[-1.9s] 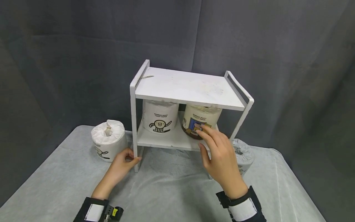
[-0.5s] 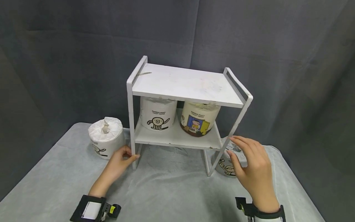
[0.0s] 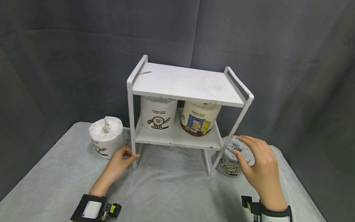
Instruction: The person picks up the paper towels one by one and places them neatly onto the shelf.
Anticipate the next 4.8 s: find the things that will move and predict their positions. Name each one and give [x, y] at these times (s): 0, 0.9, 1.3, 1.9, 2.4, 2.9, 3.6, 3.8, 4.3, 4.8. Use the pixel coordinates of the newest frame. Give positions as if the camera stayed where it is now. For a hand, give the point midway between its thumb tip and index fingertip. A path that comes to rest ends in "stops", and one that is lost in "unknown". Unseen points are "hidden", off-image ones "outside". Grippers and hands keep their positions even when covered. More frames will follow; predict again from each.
gray wrapped paper roll: [233, 157] [233, 157] [233, 157] [233, 157] [223, 154] [228, 153] [228, 154] [230, 154] [230, 166] [230, 172]
right hand: [233, 142] [231, 148] [227, 152] [226, 154] [226, 155] [226, 156] [230, 158] [231, 157] [237, 165] [236, 173]

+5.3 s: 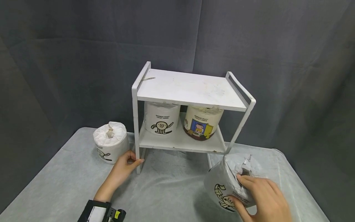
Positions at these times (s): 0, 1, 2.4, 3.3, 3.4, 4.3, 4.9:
gray wrapped paper roll: [233, 183] [216, 177] [215, 162] [220, 145] [222, 143] [229, 126] [234, 104]
right hand: [232, 182] [216, 177] [215, 169] [221, 158] [224, 157] [228, 146] [228, 122]

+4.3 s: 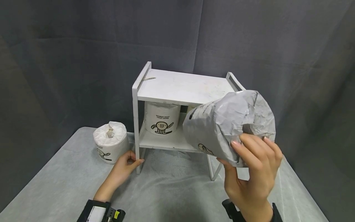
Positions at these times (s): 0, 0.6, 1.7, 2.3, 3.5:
gray wrapped paper roll: [230, 126] [234, 104] [229, 85] [223, 82] [221, 73]
right hand: [228, 147] [228, 122] [224, 92] [220, 81] [216, 67]

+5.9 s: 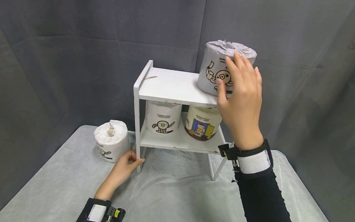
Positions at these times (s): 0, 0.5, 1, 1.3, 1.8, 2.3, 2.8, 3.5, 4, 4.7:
left hand: [144, 157] [144, 157] [144, 157] [144, 157] [144, 157] [144, 157] [144, 157] [145, 155] [139, 151] [128, 144]
right hand: [222, 71] [215, 101] [219, 128] [224, 137] [240, 140] [243, 139] [230, 141] stops

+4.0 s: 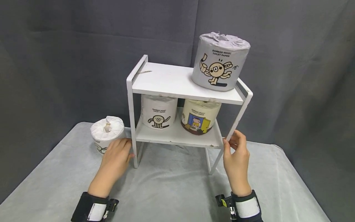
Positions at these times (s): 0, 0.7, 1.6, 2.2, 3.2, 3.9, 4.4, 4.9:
white wrapped paper roll: [108, 136] [108, 136] [110, 137] [107, 140] [102, 151] [116, 165] [131, 163] [141, 150]
left hand: [136, 147] [125, 140] [116, 139] [114, 143] [112, 158] [122, 175] [138, 177] [147, 170]

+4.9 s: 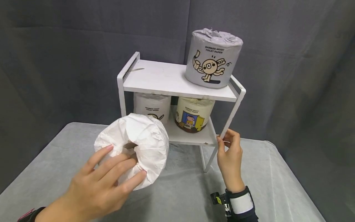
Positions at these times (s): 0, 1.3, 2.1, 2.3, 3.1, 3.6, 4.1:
white wrapped paper roll: [132, 150] [141, 89] [152, 64] [153, 62] [157, 59] [157, 58] [158, 55]
left hand: [139, 170] [148, 115] [161, 83] [162, 77] [163, 60] [164, 56] [166, 53]

